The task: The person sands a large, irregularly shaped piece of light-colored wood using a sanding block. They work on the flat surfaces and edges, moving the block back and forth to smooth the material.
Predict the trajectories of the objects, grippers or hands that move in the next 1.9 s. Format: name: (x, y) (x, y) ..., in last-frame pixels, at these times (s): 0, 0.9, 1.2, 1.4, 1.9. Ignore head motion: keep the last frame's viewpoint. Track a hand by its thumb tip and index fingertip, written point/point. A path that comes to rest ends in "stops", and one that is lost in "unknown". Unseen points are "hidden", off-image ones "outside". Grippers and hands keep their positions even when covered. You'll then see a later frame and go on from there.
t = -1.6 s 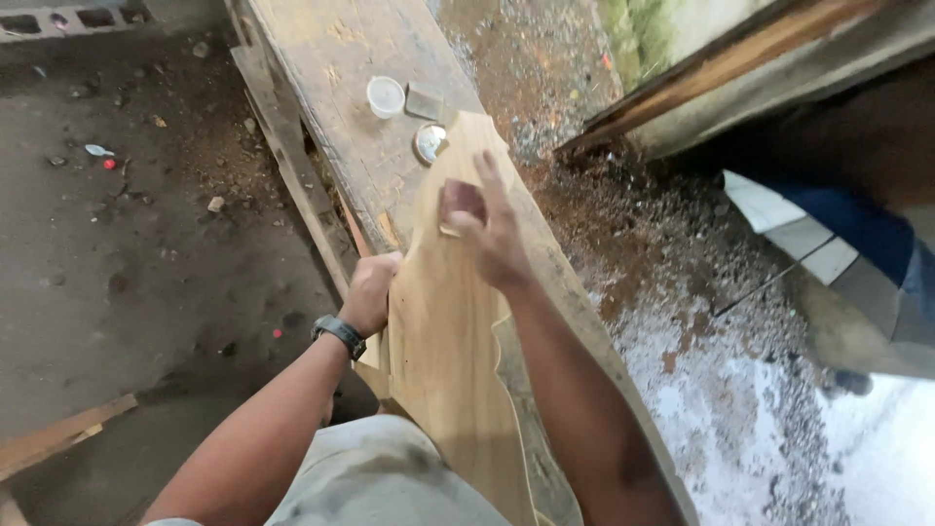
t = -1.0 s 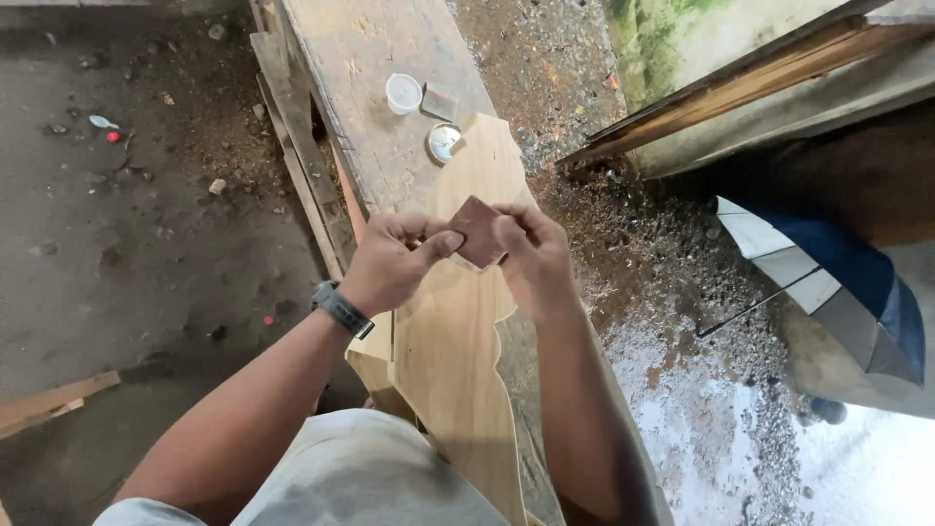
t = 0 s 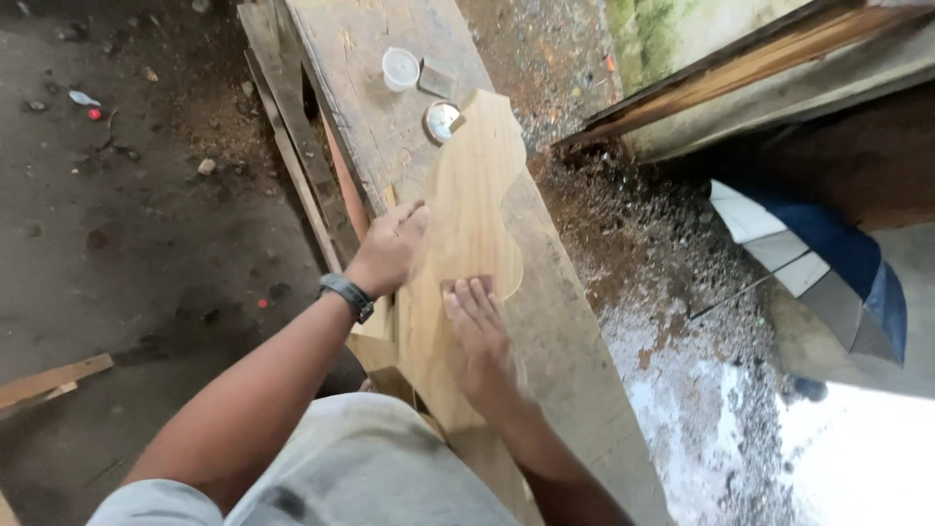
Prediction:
reddish-brown folded sandpaper: (467, 289) (474, 291) (481, 166) (466, 305) (491, 234)
left hand: (428, 210)/(426, 204) (410, 216)/(414, 243) (414, 214)/(416, 238) (412, 215)/(427, 218) (464, 220)/(446, 203)
right hand: (459, 319)/(449, 292) (467, 311)/(455, 284) (474, 207)/(457, 181) (459, 329)/(444, 305) (513, 242)/(515, 229)

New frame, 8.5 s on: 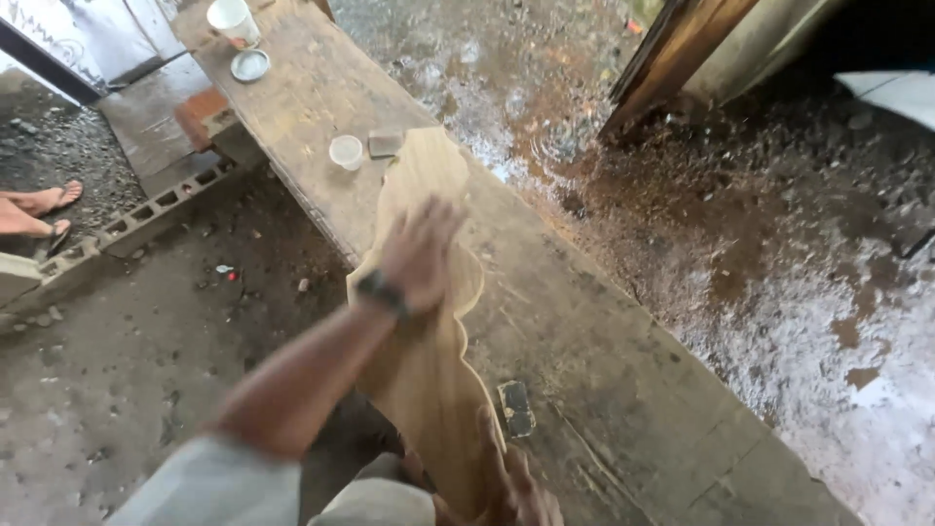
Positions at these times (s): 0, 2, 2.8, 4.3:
light wooden board with scalloped edge: (415, 329) (406, 336) (410, 341) (405, 352)
reddish-brown folded sandpaper: hidden (448, 337) (459, 292) (442, 269)
left hand: (450, 230)/(464, 206) (450, 358)/(466, 318) (461, 308)/(479, 269) (443, 286)/(451, 254)

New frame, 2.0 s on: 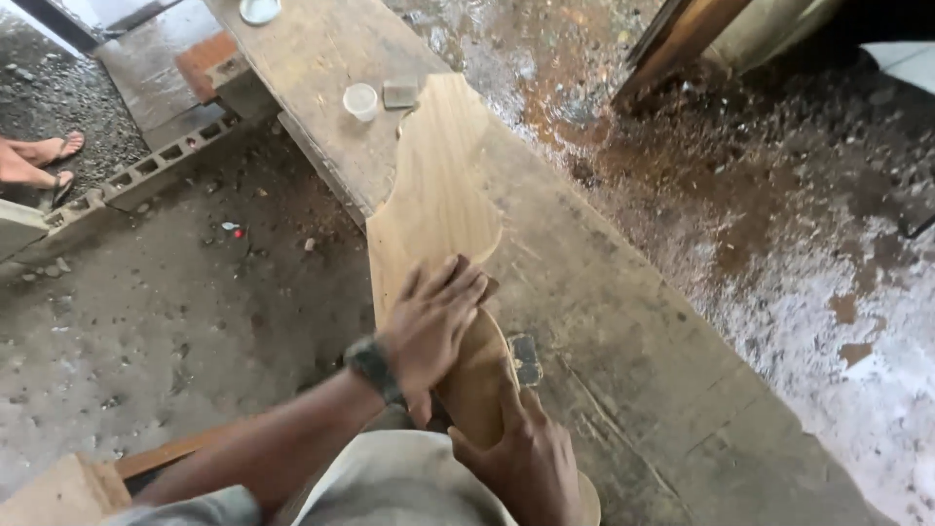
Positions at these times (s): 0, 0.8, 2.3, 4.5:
reddish-brown folded sandpaper: (470, 286) (484, 241) (467, 219) hidden
left hand: (472, 307)/(488, 269) (486, 256)/(505, 220) (468, 235)/(475, 206) (449, 366)/(468, 302)

